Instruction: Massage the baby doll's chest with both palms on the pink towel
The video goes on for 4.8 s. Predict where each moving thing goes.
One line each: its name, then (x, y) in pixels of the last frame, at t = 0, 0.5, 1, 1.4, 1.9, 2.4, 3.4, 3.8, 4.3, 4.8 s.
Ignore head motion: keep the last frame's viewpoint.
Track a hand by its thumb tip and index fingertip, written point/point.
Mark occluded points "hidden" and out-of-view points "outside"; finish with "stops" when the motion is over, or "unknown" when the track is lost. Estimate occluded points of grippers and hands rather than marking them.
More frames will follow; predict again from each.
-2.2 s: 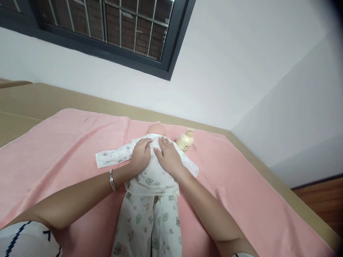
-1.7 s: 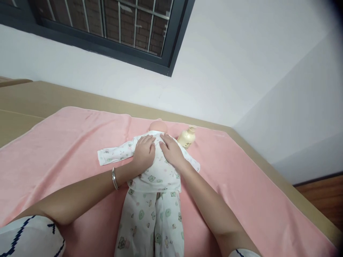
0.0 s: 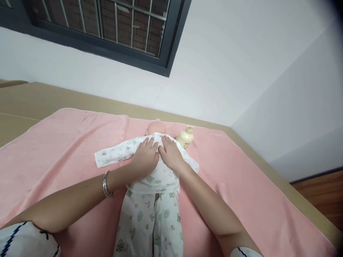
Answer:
left hand: (155, 151)/(157, 142) (153, 145)/(154, 137) (156, 150)/(156, 140) (155, 146)/(154, 138) (153, 145)/(151, 137) (150, 142)/(152, 136) (156, 152)/(157, 142) (153, 146)/(154, 140) (152, 142)/(153, 136) (152, 143)/(153, 136)

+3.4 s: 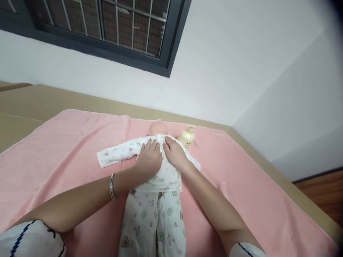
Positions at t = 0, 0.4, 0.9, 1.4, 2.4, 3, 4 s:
left hand: (158, 151)/(159, 142) (155, 146)/(156, 140) (154, 141)/(155, 136) (154, 142)/(155, 136) (152, 141)/(154, 137) (151, 142)/(154, 138) (174, 115)/(179, 121)
right hand: (164, 142)/(161, 138) (162, 145)/(160, 139) (160, 148)/(158, 140) (161, 143)/(161, 136) (159, 145)/(160, 134) (158, 147)/(159, 135) (186, 140)/(182, 131)

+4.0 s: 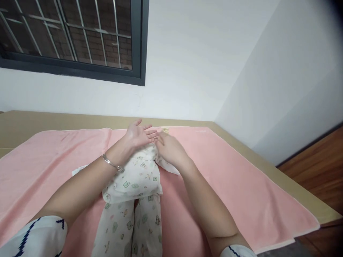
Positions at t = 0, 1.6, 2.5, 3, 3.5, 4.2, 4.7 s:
left hand: (144, 120)/(153, 124) (128, 149)/(144, 144) (128, 147)/(133, 142) (132, 150)/(134, 141) (134, 151)/(131, 143) (137, 156)/(136, 146) (134, 151)/(134, 144)
right hand: (156, 142)/(154, 134) (113, 187)/(107, 158) (132, 157)/(127, 148) (133, 160)/(134, 149) (138, 147)/(141, 141) (138, 147)/(140, 144) (138, 150)/(138, 147)

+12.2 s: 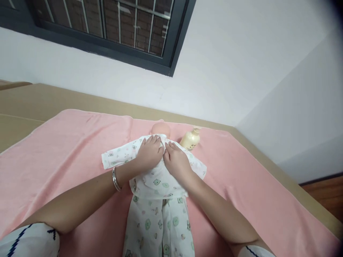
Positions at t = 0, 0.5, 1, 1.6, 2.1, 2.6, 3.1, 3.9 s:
left hand: (160, 146)/(161, 139) (159, 146)/(161, 139) (160, 148)/(161, 141) (157, 145)/(157, 138) (157, 144)/(158, 138) (157, 145)/(158, 139) (170, 150)/(169, 142) (182, 116)/(190, 125)
right hand: (166, 149)/(164, 142) (165, 149)/(164, 140) (166, 148)/(164, 140) (169, 146)/(166, 139) (163, 148)/(162, 137) (162, 150)/(158, 142) (178, 168)/(171, 155) (196, 136)/(193, 126)

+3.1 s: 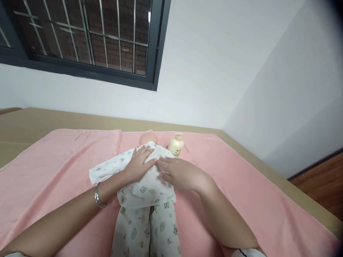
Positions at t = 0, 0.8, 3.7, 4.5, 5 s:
left hand: (155, 157)/(156, 150) (164, 125)/(173, 132) unknown
right hand: (161, 173)/(156, 162) (179, 142)/(176, 133) (154, 163)/(153, 143) (145, 163)/(141, 153) (146, 160)/(144, 153)

